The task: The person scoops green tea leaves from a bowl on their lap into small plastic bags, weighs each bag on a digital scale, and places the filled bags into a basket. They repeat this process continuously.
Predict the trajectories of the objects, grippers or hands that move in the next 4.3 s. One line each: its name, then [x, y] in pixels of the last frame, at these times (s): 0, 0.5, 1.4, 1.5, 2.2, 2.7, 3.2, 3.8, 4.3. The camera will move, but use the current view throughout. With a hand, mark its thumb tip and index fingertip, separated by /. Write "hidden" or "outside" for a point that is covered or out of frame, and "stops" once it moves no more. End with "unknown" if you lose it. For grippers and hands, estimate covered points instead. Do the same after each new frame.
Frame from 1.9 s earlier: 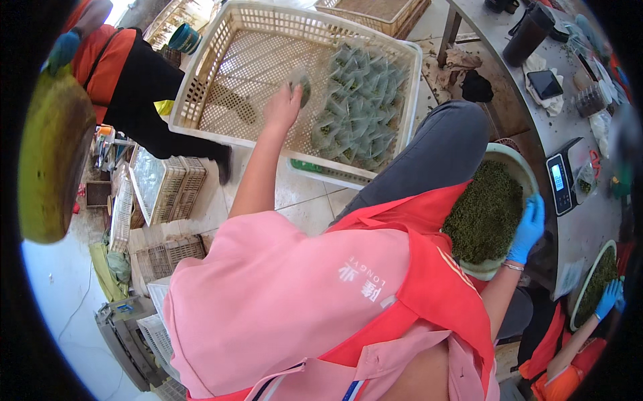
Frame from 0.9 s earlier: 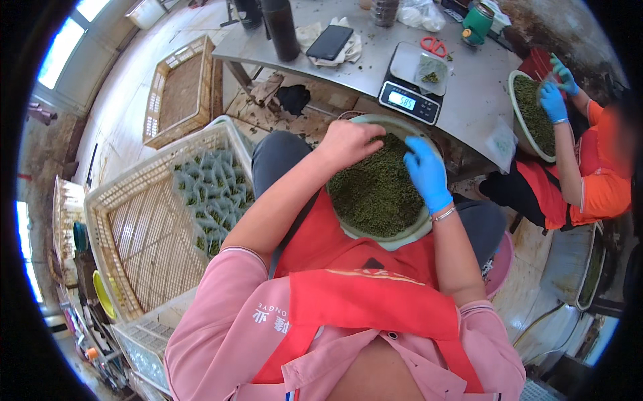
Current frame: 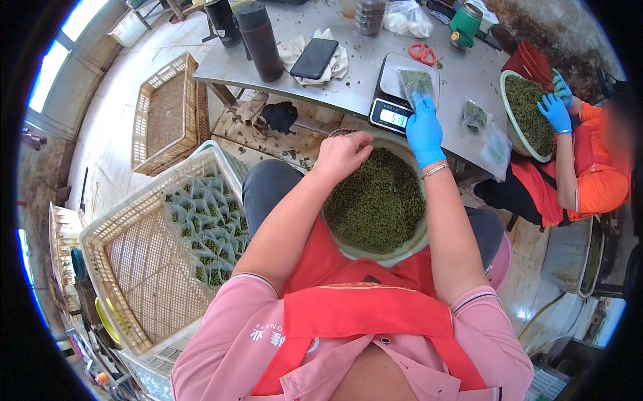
small clear bag of green leaves: [416, 85] [415, 93] [420, 95] [422, 94] [418, 94] [419, 103] [417, 96] stops
small clump of green sprigs: hidden hidden hidden hidden hidden [426, 116] [396, 155] [425, 141] [422, 117]
left hand: [369, 149]/[367, 140] [377, 113]/[374, 101] [422, 78]/[420, 67] [422, 77]/[419, 66] [421, 81]/[418, 69] [421, 81]/[417, 69] [401, 169]/[402, 143] [385, 164]/[384, 163] [389, 162]/[390, 156]
right hand: [414, 115]/[414, 97] [427, 125]/[427, 110] [414, 108]/[421, 109] [417, 117]/[423, 118] [411, 100]/[420, 98] [431, 122]/[437, 121] [415, 154]/[411, 148] [438, 144]/[437, 140] [429, 124]/[431, 108]

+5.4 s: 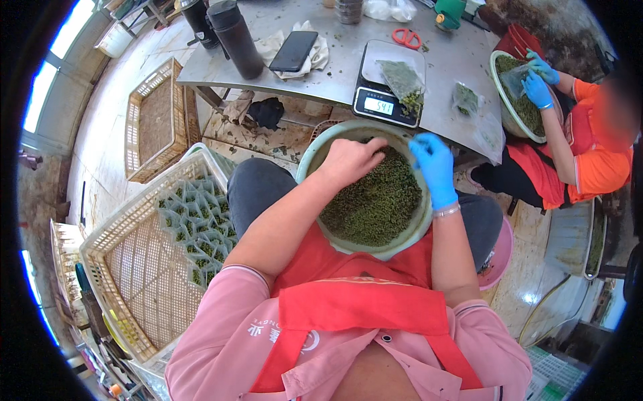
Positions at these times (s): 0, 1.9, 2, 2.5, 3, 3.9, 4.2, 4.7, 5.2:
small clear bag of green leaves: [402, 82] [402, 82] [402, 82] [398, 77] [343, 89] [332, 92] [323, 97] [146, 224] [183, 252]
small clear bag of green leaves: [465, 99] [465, 99] [465, 99] [465, 99] [465, 99] [459, 95] [450, 79] [400, 73] [400, 73]
left hand: [380, 157]/[384, 142] [379, 173]/[377, 162] [371, 150]/[367, 142] [343, 108]/[337, 100] [346, 113]/[330, 93] [349, 108]/[319, 84] [338, 100]/[319, 94] [154, 221]/[142, 219] [193, 256]/[190, 255]
right hand: [409, 143]/[413, 141] [412, 124]/[409, 116] [413, 128]/[409, 119] [404, 107]/[405, 97] [349, 109]/[348, 107] [462, 108]/[461, 90] [460, 81]/[457, 69] [414, 122]/[410, 107] [371, 189]/[370, 176]

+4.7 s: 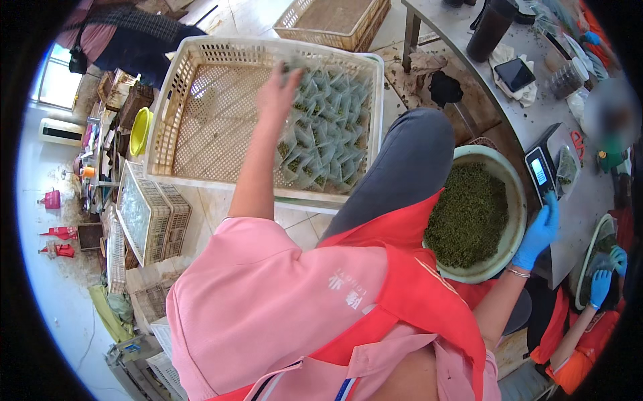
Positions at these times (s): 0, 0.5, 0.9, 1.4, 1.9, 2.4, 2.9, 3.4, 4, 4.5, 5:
small clear bag of green leaves: [290, 68] [285, 120] hidden hidden hidden hidden hidden hidden hidden hidden hidden
small clear bag of green leaves: [567, 166] [567, 166] [567, 166] [567, 166] [565, 169] [562, 175] stops
small clump of green sprigs: hidden hidden hidden hidden hidden [553, 192] [517, 207] [513, 204] [514, 195] [513, 195] [503, 196]
left hand: [300, 73]/[285, 63] [288, 131]/[284, 128] [365, 107]/[369, 98] [484, 208]/[491, 202] [504, 179]/[509, 171] [513, 194]/[529, 179] [510, 206]/[511, 200] [505, 202]/[506, 197] [503, 189]/[500, 185] [508, 197]/[508, 194] [502, 201]/[503, 199]
right hand: [546, 206]/[551, 194] [471, 217]/[477, 208] [466, 217]/[469, 214] [521, 215]/[530, 208] [548, 191]/[558, 182] [556, 200]/[559, 200] [526, 216]/[530, 208] [522, 214]/[523, 208] [534, 215]/[539, 210] [533, 220]/[549, 207] [500, 226]/[501, 222]

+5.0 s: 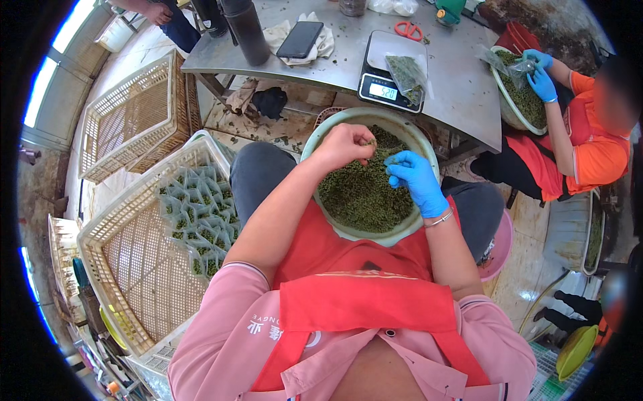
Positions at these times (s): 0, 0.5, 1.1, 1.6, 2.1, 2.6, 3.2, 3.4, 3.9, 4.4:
small clear bag of green leaves: [406, 76] [406, 76] [406, 76] [405, 69] [347, 80] [346, 82] [336, 77] [304, 85] [143, 232] [174, 215]
left hand: [372, 148]/[373, 145] [366, 155]/[367, 147] [371, 148]/[371, 136] [347, 103]/[342, 94] [338, 98]/[334, 77] [339, 98]/[334, 74] [340, 83]/[324, 73] [294, 85]/[293, 86] [145, 232]/[137, 228] [181, 226]/[167, 215]
right hand: [393, 165]/[391, 161] [426, 115]/[418, 106] [421, 136]/[420, 123] [405, 93]/[404, 78] [350, 99]/[346, 94] [355, 103]/[344, 94] [381, 146]/[370, 128] [378, 183]/[369, 171] [376, 188]/[368, 178] [386, 177]/[381, 164]

